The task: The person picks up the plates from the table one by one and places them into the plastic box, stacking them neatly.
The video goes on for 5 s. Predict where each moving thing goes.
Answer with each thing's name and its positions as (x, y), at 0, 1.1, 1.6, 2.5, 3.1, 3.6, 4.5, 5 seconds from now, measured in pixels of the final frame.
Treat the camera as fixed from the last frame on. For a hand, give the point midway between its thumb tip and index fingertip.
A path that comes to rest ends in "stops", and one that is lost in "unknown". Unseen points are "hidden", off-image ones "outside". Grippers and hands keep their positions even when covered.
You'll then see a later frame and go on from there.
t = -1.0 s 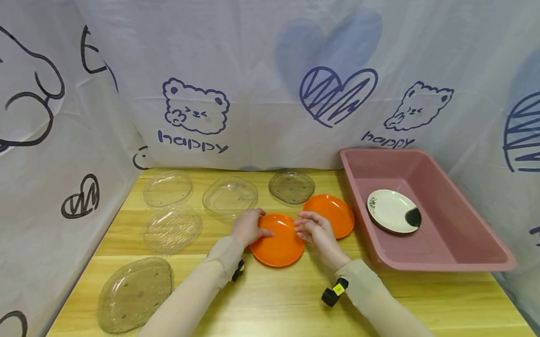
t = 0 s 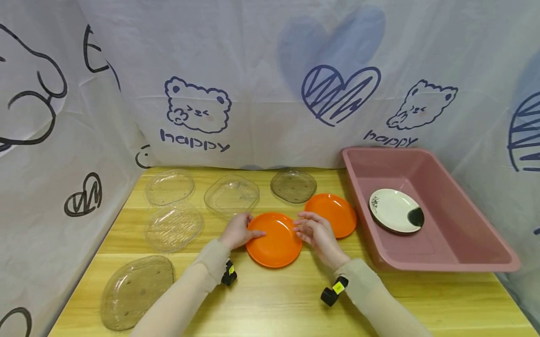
orange plate: (274, 240) (270, 235) (272, 226) (287, 213) (293, 215) (294, 217) stops
left hand: (259, 227) (254, 218) (257, 213) (266, 198) (270, 198) (269, 201) (270, 203) (267, 199)
right hand: (298, 215) (303, 214) (304, 213) (309, 204) (308, 204) (305, 208) (307, 212) (309, 213)

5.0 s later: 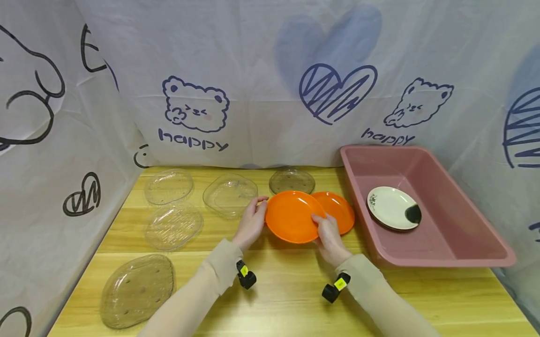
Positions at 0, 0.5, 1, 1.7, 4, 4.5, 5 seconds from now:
orange plate: (295, 216) (301, 211) (316, 200) (359, 181) (405, 194) (400, 199) (399, 201)
left hand: (266, 198) (266, 194) (278, 192) (314, 192) (373, 239) stops
right hand: (308, 211) (314, 206) (328, 194) (368, 177) (409, 191) (407, 195) (404, 197)

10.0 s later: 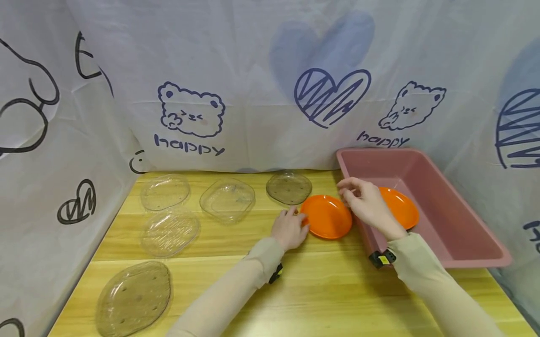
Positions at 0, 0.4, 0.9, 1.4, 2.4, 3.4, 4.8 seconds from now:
orange plate: (326, 216) (326, 217) (321, 219) (304, 226) (293, 229) (290, 224) (282, 226)
left hand: (305, 217) (305, 220) (300, 221) (281, 220) (272, 220) (273, 210) (264, 206)
right hand: (335, 187) (326, 194) (320, 201) (311, 209) (306, 214) (309, 213) (312, 211)

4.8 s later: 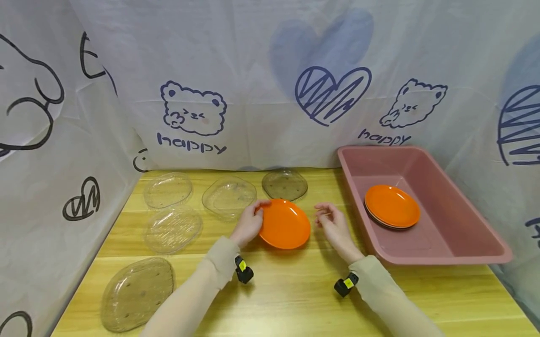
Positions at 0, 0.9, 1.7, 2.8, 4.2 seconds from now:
orange plate: (284, 224) (291, 209) (293, 218) (299, 218) (355, 174)
left hand: (266, 204) (268, 192) (273, 199) (271, 196) (311, 171)
right hand: (313, 209) (310, 200) (305, 208) (311, 208) (369, 168)

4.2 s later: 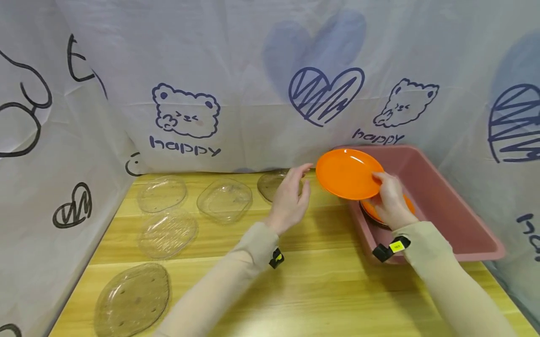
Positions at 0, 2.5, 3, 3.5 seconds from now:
orange plate: (349, 174) hidden hidden (391, 199)
left hand: (306, 172) (362, 228) stops

